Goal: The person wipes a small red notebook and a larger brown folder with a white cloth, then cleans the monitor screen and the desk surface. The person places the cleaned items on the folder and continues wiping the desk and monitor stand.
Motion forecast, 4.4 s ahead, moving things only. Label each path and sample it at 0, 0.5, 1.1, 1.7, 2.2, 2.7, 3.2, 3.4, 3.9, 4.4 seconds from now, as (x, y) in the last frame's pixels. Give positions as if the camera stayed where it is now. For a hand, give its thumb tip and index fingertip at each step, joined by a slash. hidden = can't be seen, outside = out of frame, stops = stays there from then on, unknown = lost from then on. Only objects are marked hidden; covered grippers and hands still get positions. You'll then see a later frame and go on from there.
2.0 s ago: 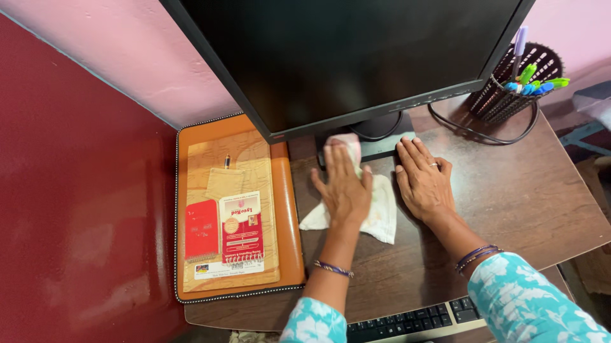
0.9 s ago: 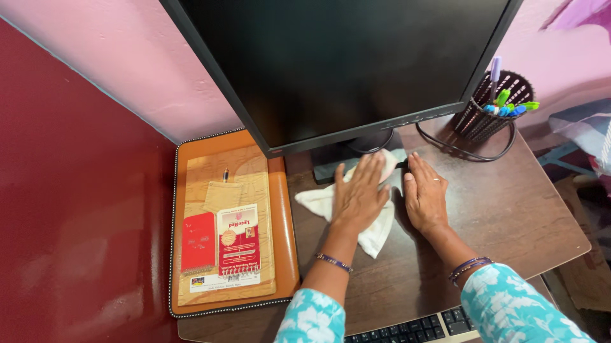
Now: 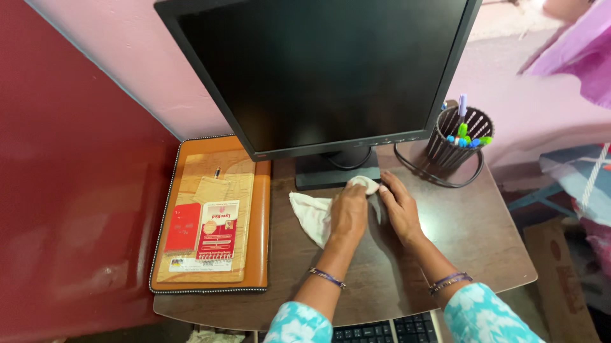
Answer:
white cloth: (329, 210) (361, 212) (355, 201) (393, 196) (380, 134) (429, 59) (418, 61) (421, 60) (415, 60) (418, 76)
left hand: (362, 194)/(365, 188) (343, 170)/(354, 171) (336, 187)/(341, 165) (372, 173)/(362, 167) (401, 93)/(385, 74) (460, 42)/(473, 8) (444, 50)/(454, 16) (443, 53)/(457, 18) (437, 53)/(444, 11) (438, 72)/(451, 33)
right hand: (383, 189)/(381, 175) (372, 172)/(370, 177) (371, 147)/(367, 165) (360, 145)/(357, 141) (480, 13)/outside outside outside outside outside outside

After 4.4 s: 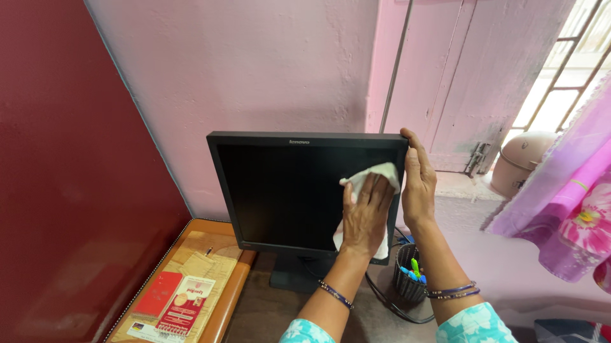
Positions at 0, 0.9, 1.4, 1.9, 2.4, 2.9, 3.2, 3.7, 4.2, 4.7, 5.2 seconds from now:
white cloth: (368, 205) (360, 194) (366, 190) (372, 192) (370, 192) (347, 193) (363, 217) (364, 214) (357, 201) (350, 193) (343, 196)
left hand: (382, 205)/(391, 182) (365, 191)/(371, 166) (384, 189)/(389, 163) (385, 191)/(395, 165) (382, 186)/(397, 162) (354, 188)/(353, 163) (379, 217)/(386, 198) (376, 216)/(385, 195) (368, 199)/(371, 176) (360, 190)/(361, 167) (350, 193)/(350, 172)
right hand: (413, 150)/(405, 131) (403, 172)/(403, 160) (413, 172)/(403, 161) (408, 172)/(404, 162) (408, 174)/(403, 164) (405, 173)/(402, 163) (408, 173)/(404, 165) stops

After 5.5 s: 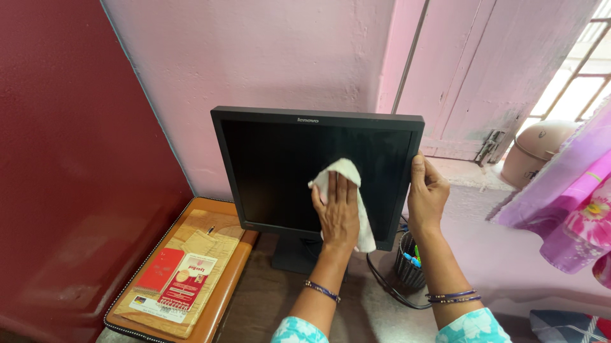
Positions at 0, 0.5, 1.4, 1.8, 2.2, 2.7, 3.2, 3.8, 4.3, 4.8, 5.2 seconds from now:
white cloth: (344, 198) (363, 175) (326, 174) (344, 181) (279, 169) (275, 166) (275, 166) (265, 179) (273, 189) (281, 188) (286, 186)
left hand: (352, 197)/(353, 174) (381, 171)/(387, 146) (329, 170)/(330, 144) (357, 180)/(366, 152) (289, 166)/(280, 135) (278, 160)/(263, 132) (279, 157)/(267, 129) (284, 175)/(260, 152) (278, 182)/(264, 160) (287, 182)/(276, 159) (295, 184)/(287, 157)
right hand: (417, 157)/(410, 153) (419, 158)/(412, 153) (418, 160)/(412, 155) (396, 151)/(424, 120) (334, 146)/(328, 115) (315, 146)/(295, 109) (317, 147)/(292, 109) stops

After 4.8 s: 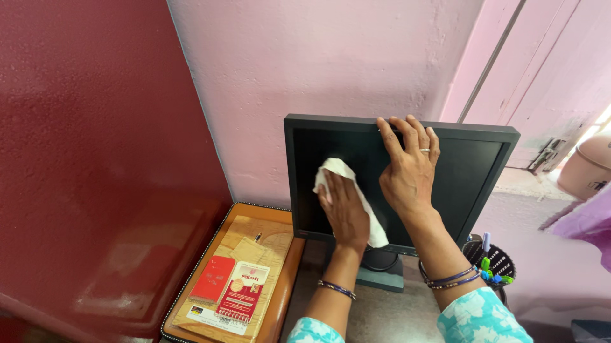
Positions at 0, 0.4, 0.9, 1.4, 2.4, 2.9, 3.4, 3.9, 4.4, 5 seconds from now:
white cloth: (348, 200) (354, 198) (346, 198) (331, 199) (334, 194) (409, 211) (408, 190) (415, 230) (423, 224) (440, 203)
left hand: (354, 194)/(344, 170) (362, 196)/(357, 168) (358, 192)/(350, 168) (343, 194)/(322, 176) (353, 191)/(339, 166) (435, 216)/(449, 196) (431, 192)/(438, 164) (439, 237)/(457, 219) (449, 224)/(465, 206) (454, 200)/(470, 181)
right hand: (401, 159)/(381, 120) (400, 158)/(379, 120) (400, 159)/(380, 119) (401, 159)/(381, 122) (436, 172)/(433, 121) (501, 188)/(504, 170) (493, 190)/(498, 172) (497, 194)/(494, 172) (496, 194)/(496, 171) (492, 193)/(494, 172)

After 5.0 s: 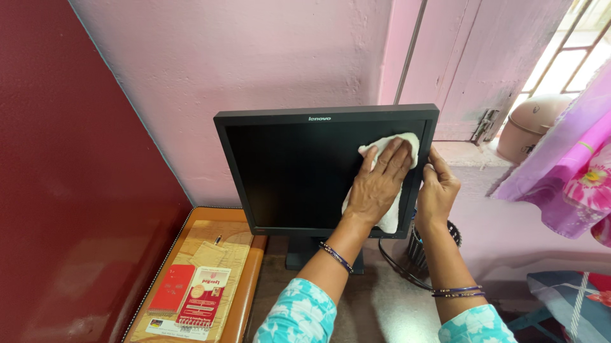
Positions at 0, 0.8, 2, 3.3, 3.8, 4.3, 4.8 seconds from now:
white cloth: (384, 181) (350, 194) (387, 180) (347, 199) (285, 192) (290, 223) (328, 232)
left hand: (395, 176)/(408, 156) (354, 192)/(359, 172) (398, 179)/(412, 157) (356, 200)/(357, 180) (293, 185)/(274, 168) (299, 218)/(274, 210) (338, 223)/(304, 220)
right hand: (427, 165)/(428, 144) (397, 150)/(427, 145) (426, 165)/(427, 147) (384, 189)/(417, 170) (321, 212)/(316, 195) (323, 230)/(329, 226) (366, 234)/(363, 228)

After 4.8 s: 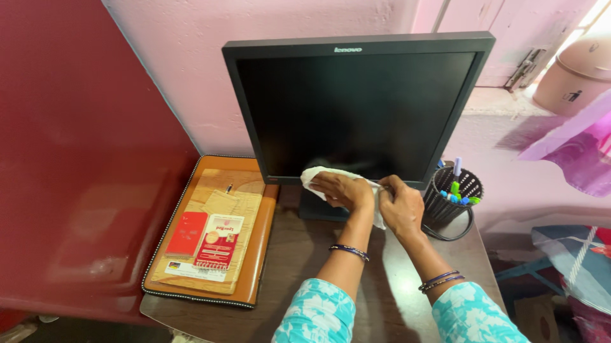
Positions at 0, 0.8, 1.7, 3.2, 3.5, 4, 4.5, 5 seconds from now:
white cloth: (342, 187) (398, 192) (430, 179) (412, 187) (425, 187) (393, 197) (393, 202) (400, 199)
left hand: (352, 177)/(316, 174) (424, 188)/(390, 172) (437, 169)/(440, 160) (389, 160)/(388, 160) (404, 170)/(396, 175) (411, 175)/(401, 169) (421, 182)/(422, 173) (423, 187)/(412, 177)
right hand: (385, 188)/(382, 182) (444, 187)/(431, 185) (453, 151)/(440, 143) (430, 166)/(424, 166) (459, 159)/(459, 151) (441, 153)/(438, 142) stops

